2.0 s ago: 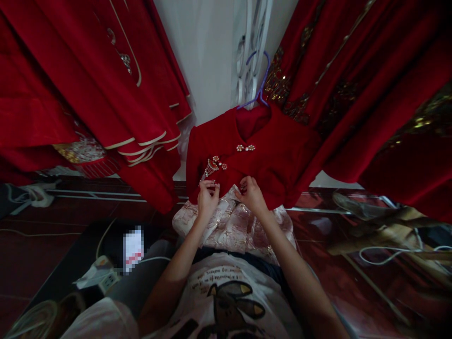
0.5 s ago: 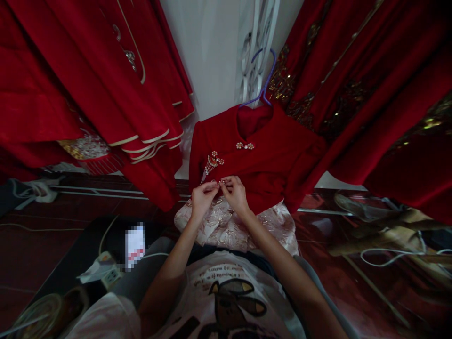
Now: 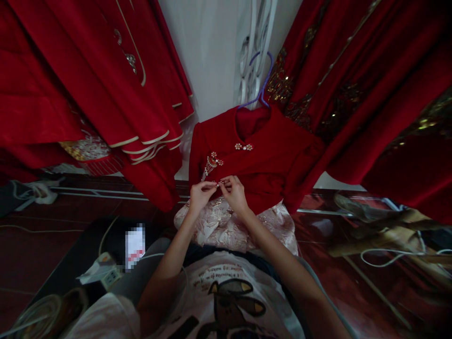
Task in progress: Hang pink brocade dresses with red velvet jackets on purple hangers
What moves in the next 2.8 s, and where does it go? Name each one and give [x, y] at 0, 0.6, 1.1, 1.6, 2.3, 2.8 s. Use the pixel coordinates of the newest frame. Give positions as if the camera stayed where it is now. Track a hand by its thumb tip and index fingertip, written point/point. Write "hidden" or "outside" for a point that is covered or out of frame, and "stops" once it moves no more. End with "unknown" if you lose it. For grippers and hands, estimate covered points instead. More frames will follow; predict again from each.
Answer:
left hand: [217, 187]/[217, 183] [213, 188]/[215, 185] [219, 188]/[219, 186] [225, 194]/[223, 193] [221, 164]/[223, 163] [246, 152]/[247, 144]
right hand: [223, 183]/[221, 182] [234, 190]/[232, 188] [227, 194]/[225, 184] [227, 199]/[228, 189] [233, 195]/[236, 189] [243, 204]/[246, 196]

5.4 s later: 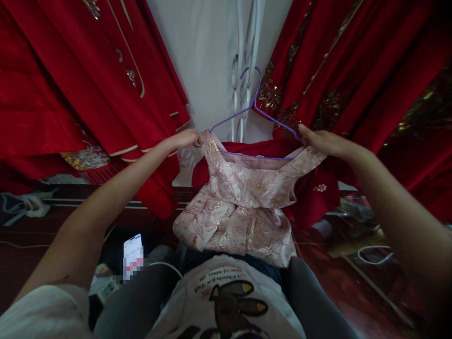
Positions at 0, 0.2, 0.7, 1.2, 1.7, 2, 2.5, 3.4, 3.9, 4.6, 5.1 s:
red velvet jacket: [265, 150] [238, 161] [238, 161] [238, 161] [238, 161] [238, 161] [238, 161] [238, 161] [238, 161] [238, 161] [202, 178]
pink brocade dress: [239, 205] [240, 205] [238, 205] [239, 216] [238, 213] [238, 214] [238, 213] [237, 205] stops
left hand: [204, 133]/[204, 134] [211, 134]/[209, 133] [195, 142]/[193, 148] [226, 175]/[226, 174] [228, 160]/[225, 160] [226, 162]/[224, 162] [232, 163]/[230, 164] [182, 147]/[185, 152] [197, 128]/[195, 132] [203, 121]/[204, 134] [213, 165]/[213, 163]
right hand: [299, 126]/[300, 144] [309, 130]/[301, 135] [330, 156]/[327, 146] [315, 171]/[312, 175] [328, 160]/[329, 158] [327, 158]/[326, 156] [314, 145]/[312, 144] [296, 134]/[297, 135] [299, 134]/[300, 138] [295, 136]/[293, 143] [293, 136]/[292, 144]

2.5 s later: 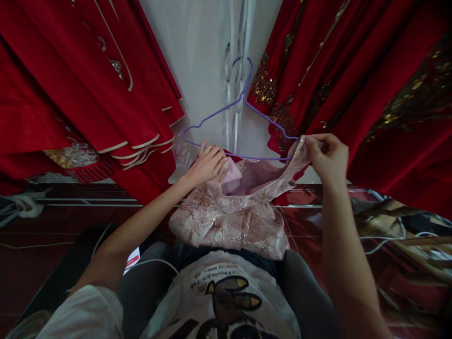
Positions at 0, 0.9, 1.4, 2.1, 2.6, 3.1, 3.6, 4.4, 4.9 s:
red velvet jacket: [233, 157] [233, 157] [233, 157] [233, 157] [195, 175] [189, 175] [192, 183] [177, 154] [204, 156]
pink brocade dress: [233, 210] [231, 201] [227, 198] [226, 199] [232, 199] [232, 200] [229, 201] [230, 204] [232, 203]
purple hanger: [242, 98] [246, 97] [251, 94] [245, 95] [248, 97] [247, 98] [245, 99] stops
left hand: [226, 159]/[224, 160] [175, 144]/[178, 149] [189, 124]/[188, 128] [195, 116]/[196, 130] [208, 161]/[207, 160] [199, 156]/[200, 157] [203, 169]/[206, 158] [188, 108]/[187, 115] [222, 113]/[218, 119]
right hand: [308, 139]/[307, 138] [291, 129]/[291, 129] [293, 128]/[295, 132] [289, 130]/[288, 138] [288, 130]/[287, 138] [286, 130]/[286, 139] [285, 131]/[284, 139] [285, 129]/[288, 138] [284, 122]/[292, 138]

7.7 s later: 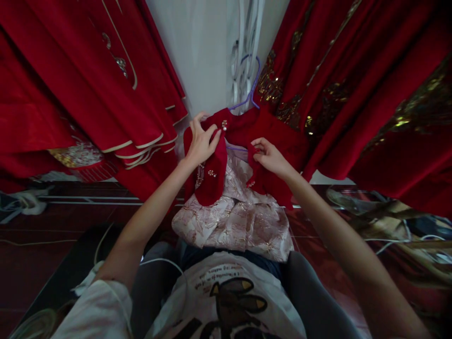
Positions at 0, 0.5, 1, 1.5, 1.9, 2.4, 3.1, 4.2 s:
red velvet jacket: [247, 137] [250, 147] [248, 157] [248, 155] [248, 151] [249, 152] [253, 153] [250, 154]
left hand: [221, 134]/[218, 136] [251, 169]/[249, 172] [237, 165]/[232, 158] [236, 165]/[237, 155] [241, 157]/[238, 155] [241, 159]/[242, 156] [238, 156]/[242, 155] [213, 165]/[209, 162]
right hand: [254, 158]/[251, 147] [251, 167]/[252, 153] [245, 161]/[248, 153] [244, 153]/[249, 150] [246, 153]/[246, 152] [245, 156]/[246, 149] [236, 179]/[246, 150] [233, 171]/[238, 161]

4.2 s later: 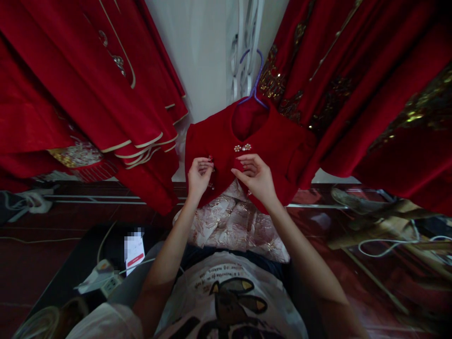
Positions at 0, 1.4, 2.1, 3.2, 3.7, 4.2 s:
red velvet jacket: [251, 153] [249, 159] [248, 160] stops
left hand: [213, 165]/[209, 162] [217, 166]/[216, 163] [216, 189]/[212, 186] [216, 195]/[215, 189] stops
right hand: [233, 170]/[238, 160] [222, 162]/[219, 158] [245, 190]/[241, 187] [220, 197]/[223, 188] [221, 194]/[220, 186] [221, 197]/[219, 187]

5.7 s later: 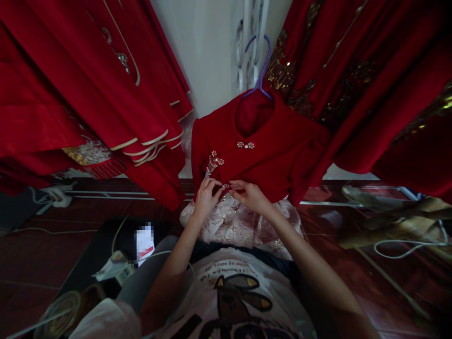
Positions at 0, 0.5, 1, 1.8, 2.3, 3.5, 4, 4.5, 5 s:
red velvet jacket: [253, 156] [253, 156] [254, 156] [258, 154] [257, 158] [266, 129] [204, 174] stops
pink brocade dress: [239, 227] [239, 227] [239, 227] [239, 227] [239, 227] [247, 199] [245, 199] [244, 202] [245, 206]
left hand: [223, 188]/[222, 186] [222, 184]/[221, 182] [218, 162]/[220, 157] [252, 147]/[250, 143] [248, 143]/[247, 141] [207, 128]/[204, 129] [211, 122]/[208, 131] [203, 153]/[201, 161] [230, 153]/[228, 151]
right hand: [231, 191]/[227, 184] [232, 191]/[227, 184] [232, 192]/[229, 186] [235, 192]/[230, 187] [248, 137]/[247, 130] [309, 112]/[326, 128] [320, 123]/[317, 128] unknown

